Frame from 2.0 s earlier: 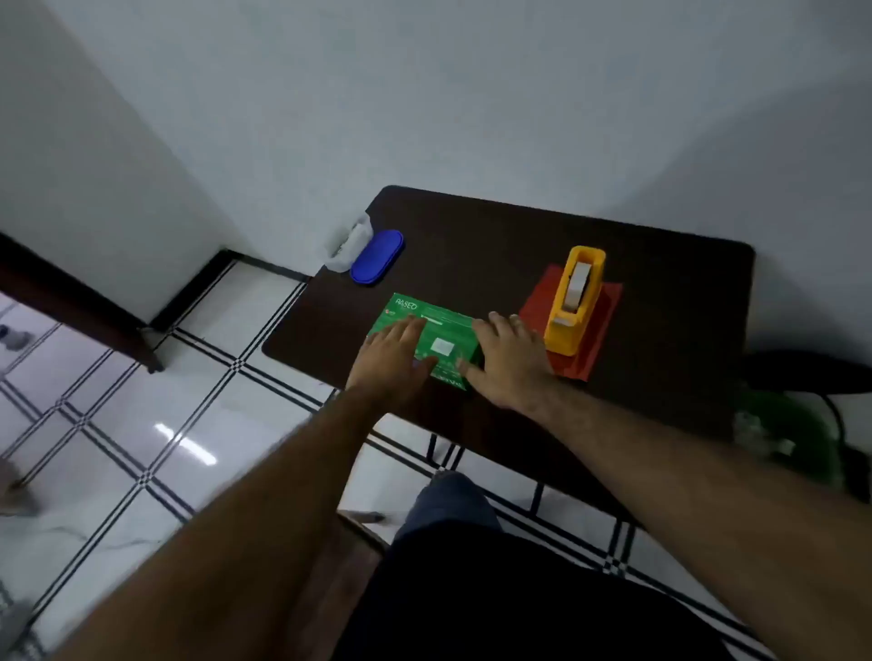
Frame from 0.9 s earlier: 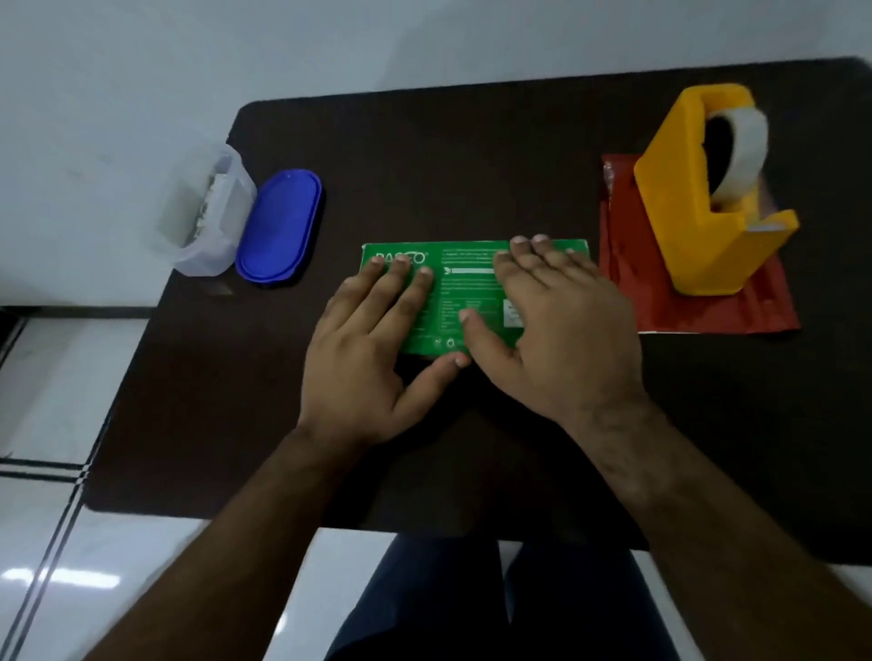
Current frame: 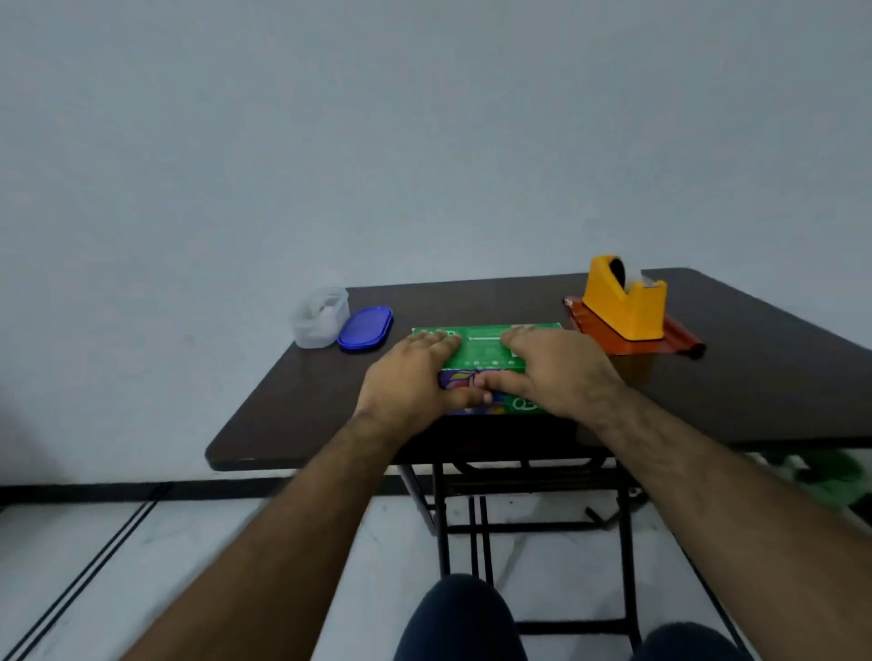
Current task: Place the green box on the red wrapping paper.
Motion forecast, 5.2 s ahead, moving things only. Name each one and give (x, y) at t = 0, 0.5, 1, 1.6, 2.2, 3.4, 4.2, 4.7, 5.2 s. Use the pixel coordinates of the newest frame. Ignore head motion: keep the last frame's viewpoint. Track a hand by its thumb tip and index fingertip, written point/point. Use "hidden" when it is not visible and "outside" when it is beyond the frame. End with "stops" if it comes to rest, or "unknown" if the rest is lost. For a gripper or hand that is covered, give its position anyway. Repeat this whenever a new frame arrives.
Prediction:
green Paseo tissue box: (480, 363) (383, 367) (356, 372) (343, 364) stops
red foil wrapping paper: (629, 341) (629, 341) (629, 341) (601, 335) (614, 333) (584, 294) (538, 282) (535, 332) (547, 358)
yellow tape dispenser: (624, 301) (624, 301) (624, 301) (618, 298) (652, 294) (661, 283) (673, 295) stops
left hand: (490, 396)/(457, 331) (381, 400)/(354, 340) (448, 363)/(420, 337) (630, 348)/(604, 332) (604, 337)/(601, 352) (570, 243)/(556, 270) (507, 157)/(531, 160) (487, 187)/(457, 204) (558, 314)/(556, 305)
right hand: (477, 375)/(506, 337) (358, 382)/(407, 355) (455, 320)/(479, 316) (619, 305)/(680, 284) (658, 298)/(681, 303) (653, 254)/(667, 232) (522, 310)/(523, 297) (527, 347)/(530, 317) (544, 361)/(547, 350)

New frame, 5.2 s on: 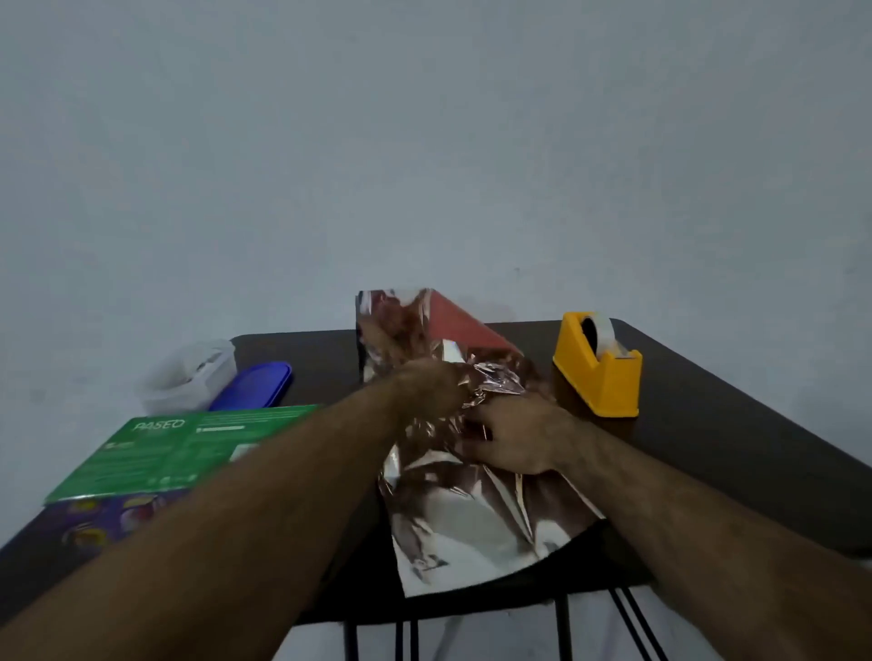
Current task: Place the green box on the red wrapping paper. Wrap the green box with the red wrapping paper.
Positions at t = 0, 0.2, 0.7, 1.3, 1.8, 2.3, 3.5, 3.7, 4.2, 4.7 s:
green Paseo tissue box: (170, 463) (170, 463) (170, 463) (170, 463) (170, 463) (48, 586) (444, 374) (449, 393) (468, 397) (466, 401)
red foil wrapping paper: (463, 436) (464, 444) (490, 445) (466, 441) (436, 461) (462, 474) stops
left hand: (476, 381)/(476, 368) (479, 392)/(464, 379) (478, 398)/(448, 370) (468, 401)/(455, 376) (393, 371)/(432, 367) (133, 436)/(144, 409) (402, 351)/(385, 351) (407, 363)/(378, 361) (418, 383)/(397, 369) (355, 385)/(365, 379)
right hand: (454, 448)/(463, 426) (462, 449)/(469, 446) (532, 398)/(528, 389) (457, 439)/(475, 395) (414, 423)/(435, 391) (252, 526)/(313, 404) (516, 352)/(523, 358) (525, 367)/(527, 370) (547, 369)/(542, 369) (523, 371)/(529, 345)

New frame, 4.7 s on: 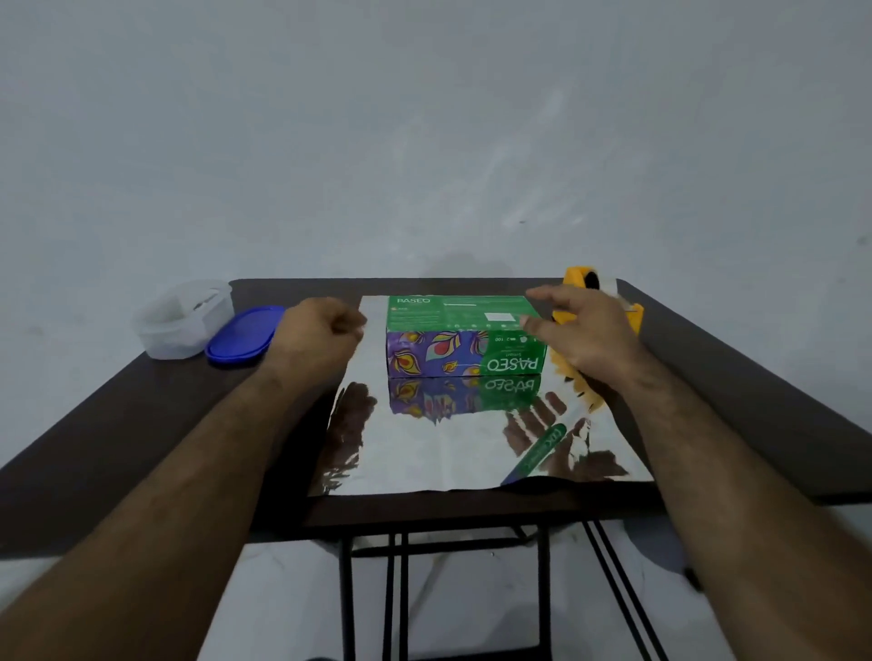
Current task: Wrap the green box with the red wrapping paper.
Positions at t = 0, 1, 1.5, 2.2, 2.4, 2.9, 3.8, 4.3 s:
red foil wrapping paper: (470, 416) (456, 410) (460, 412) (460, 412) (461, 410) (461, 412) (439, 407) (472, 397)
left hand: (353, 327)/(363, 322) (380, 368)/(382, 364) (360, 335)/(371, 328) (401, 327)/(394, 312) (402, 328)/(393, 312) (406, 329)/(394, 312) (441, 332)/(442, 298) (463, 332)/(459, 309)
right hand: (523, 319)/(530, 294) (476, 347)/(462, 314) (463, 327)/(465, 304) (489, 290)/(474, 282) (489, 303)/(483, 289) (516, 318)/(499, 313) (424, 425)/(432, 423) (420, 440)/(429, 437)

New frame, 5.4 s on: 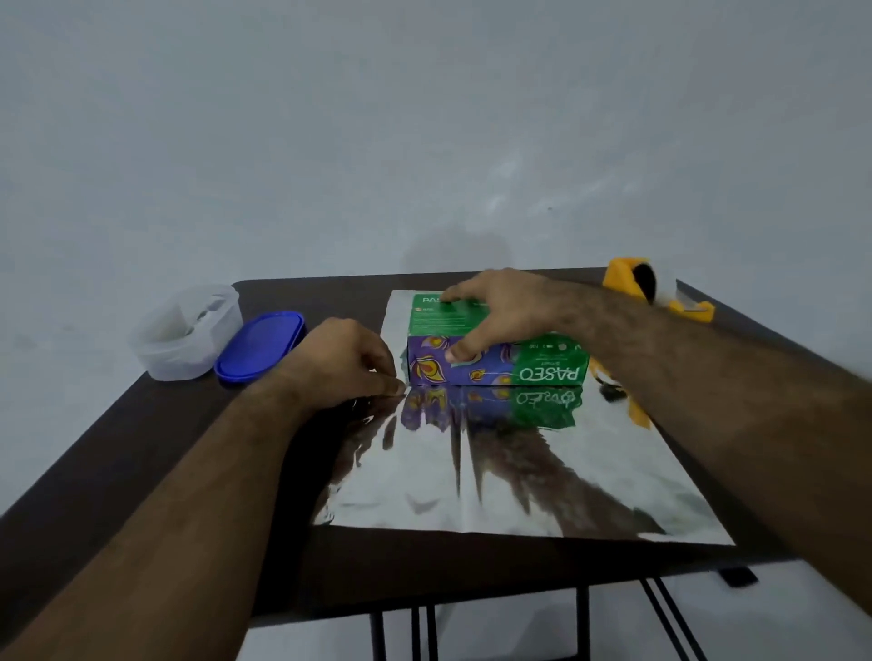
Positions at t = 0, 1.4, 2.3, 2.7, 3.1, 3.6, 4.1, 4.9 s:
red foil wrapping paper: (497, 429) (504, 432) (516, 403) (519, 406) (518, 413) (526, 427) stops
left hand: (400, 383)/(392, 378) (440, 346)/(440, 324) (451, 335)/(438, 312) (430, 292)/(454, 237) (403, 293)/(418, 297) (476, 357)/(454, 313) (448, 347)/(423, 328) (470, 342)/(460, 303)
right hand: (450, 358)/(440, 295) (516, 298)/(506, 284) (547, 258)/(509, 240) (542, 295)/(512, 296) (523, 354)/(516, 303) (518, 350)/(515, 302) (520, 354)/(529, 308) (522, 358)/(530, 319)

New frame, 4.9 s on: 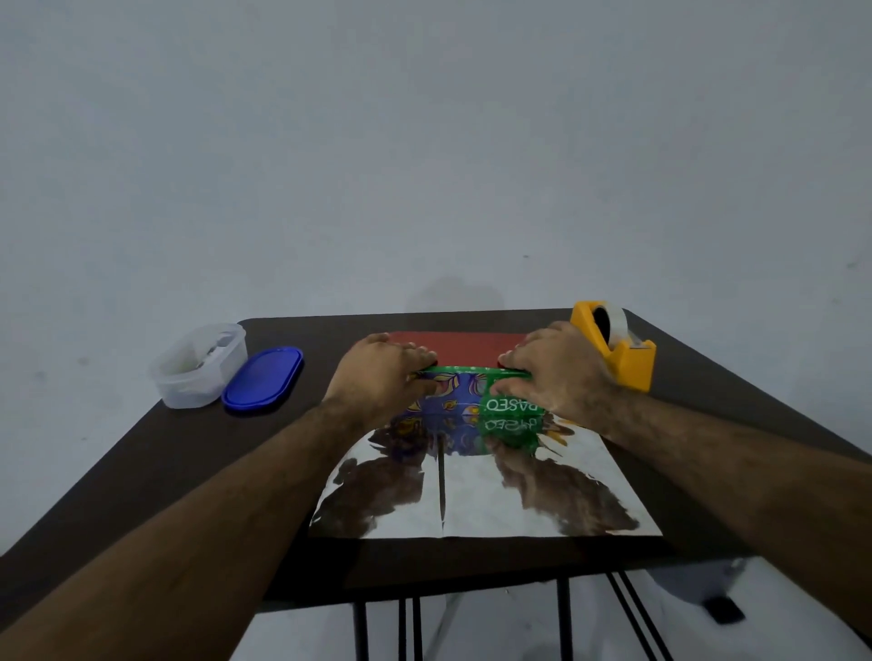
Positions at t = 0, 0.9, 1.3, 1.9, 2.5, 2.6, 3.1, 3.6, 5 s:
red foil wrapping paper: (474, 447) (474, 447) (474, 446) (469, 447) (470, 446) (471, 445) (470, 442) (470, 450) (490, 439)
left hand: (444, 375)/(437, 342) (443, 381)/(436, 358) (441, 383)/(432, 366) (412, 381)/(408, 357) (411, 380)/(408, 361) (414, 385)/(407, 347) (418, 384)/(416, 349) (465, 377)/(468, 342) (460, 373)/(466, 371)
right hand: (489, 389)/(498, 355) (490, 391)/(503, 363) (487, 388)/(497, 351) (487, 375)/(487, 366) (488, 375)/(489, 367) (490, 376)/(487, 364) (475, 380)/(475, 361) (473, 380)/(472, 362) (633, 341)/(648, 345)

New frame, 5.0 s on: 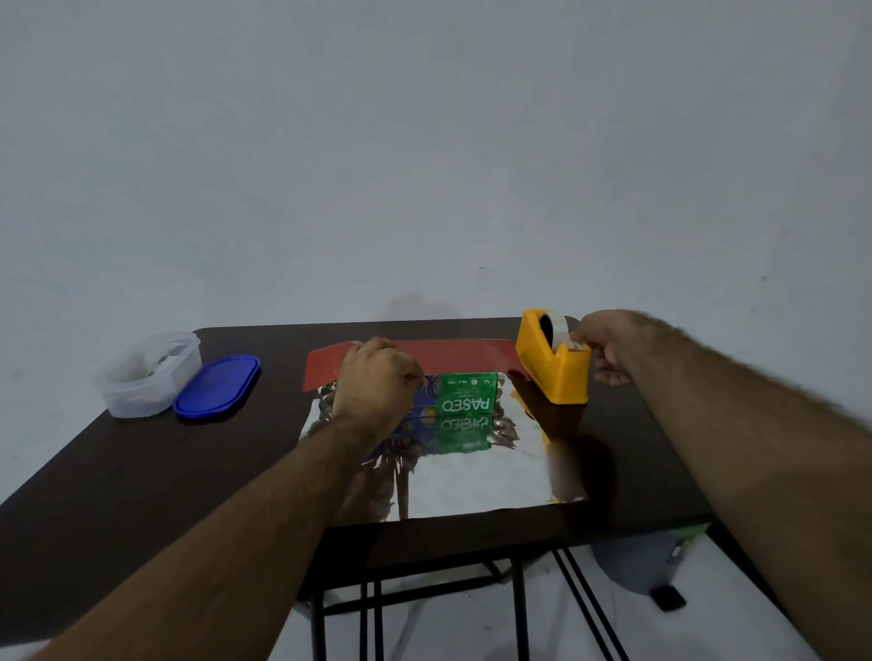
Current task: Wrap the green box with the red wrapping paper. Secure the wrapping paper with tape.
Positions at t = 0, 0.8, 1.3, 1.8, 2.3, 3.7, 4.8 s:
red foil wrapping paper: (443, 439) (443, 438) (442, 437) (443, 437) (440, 437) (417, 437) (420, 440)
piece of clear tape: hidden hidden (578, 344) (575, 350) (575, 383) (425, 370) (429, 383)
right hand: (573, 346)/(587, 349) (578, 344)/(570, 345) (582, 360)/(584, 354) (573, 355)/(581, 360) (575, 380)/(593, 388) (429, 367)/(462, 370) (436, 419)/(442, 418)

